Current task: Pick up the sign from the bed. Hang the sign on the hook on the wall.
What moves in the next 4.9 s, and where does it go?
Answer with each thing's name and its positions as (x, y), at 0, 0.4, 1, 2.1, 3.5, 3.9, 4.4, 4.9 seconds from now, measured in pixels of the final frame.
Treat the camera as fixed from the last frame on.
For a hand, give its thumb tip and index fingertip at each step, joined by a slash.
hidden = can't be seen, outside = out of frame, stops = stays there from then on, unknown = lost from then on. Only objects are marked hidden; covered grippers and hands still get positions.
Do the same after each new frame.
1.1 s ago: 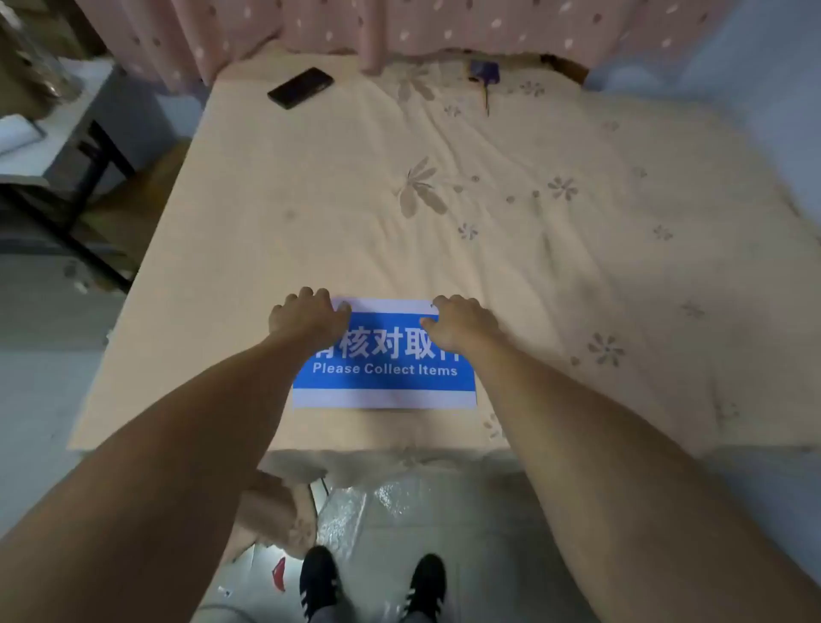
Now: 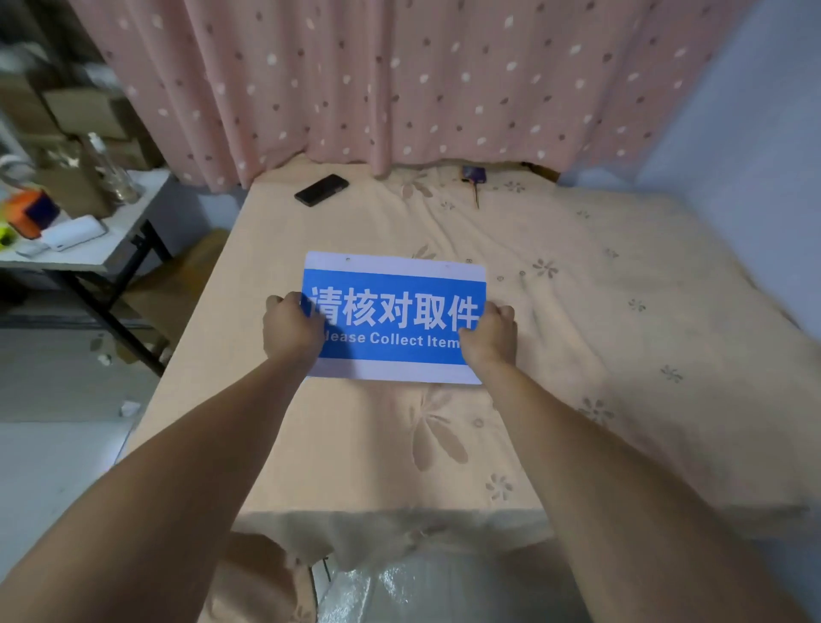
blue and white sign: (394, 317) outside outside hidden hidden hidden hidden hidden
left hand: (313, 304)/(303, 295) outside outside unknown
right hand: (471, 322)/(480, 310) (562, 2)/outside outside unknown

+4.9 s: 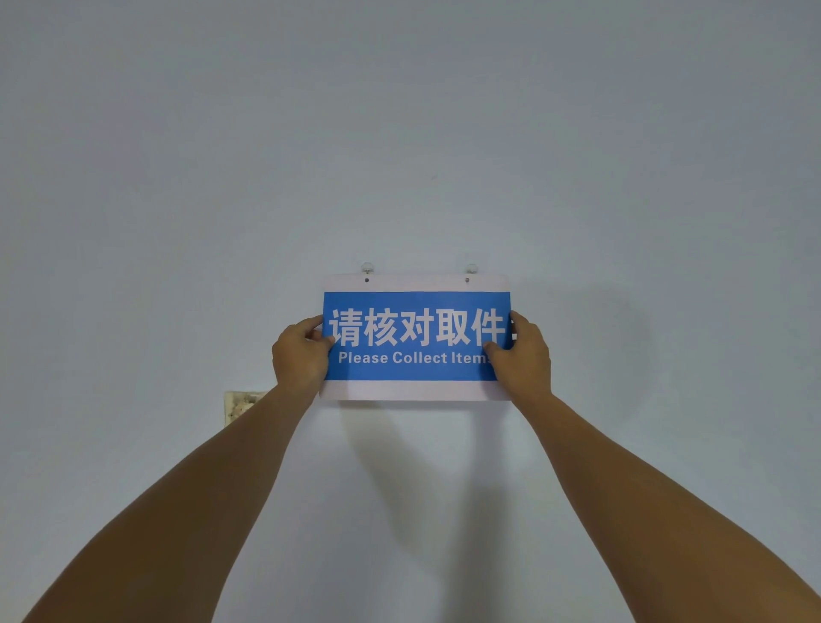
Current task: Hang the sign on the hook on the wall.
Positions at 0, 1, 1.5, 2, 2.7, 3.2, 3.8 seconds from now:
left hand: (326, 333)/(318, 317) (337, 341)/(327, 327) stops
right hand: (490, 343)/(506, 317) (498, 339)/(514, 311) (496, 342)/(513, 314) (501, 337)/(519, 309) (496, 346)/(514, 319) (489, 347)/(506, 325) (491, 353)/(508, 336)

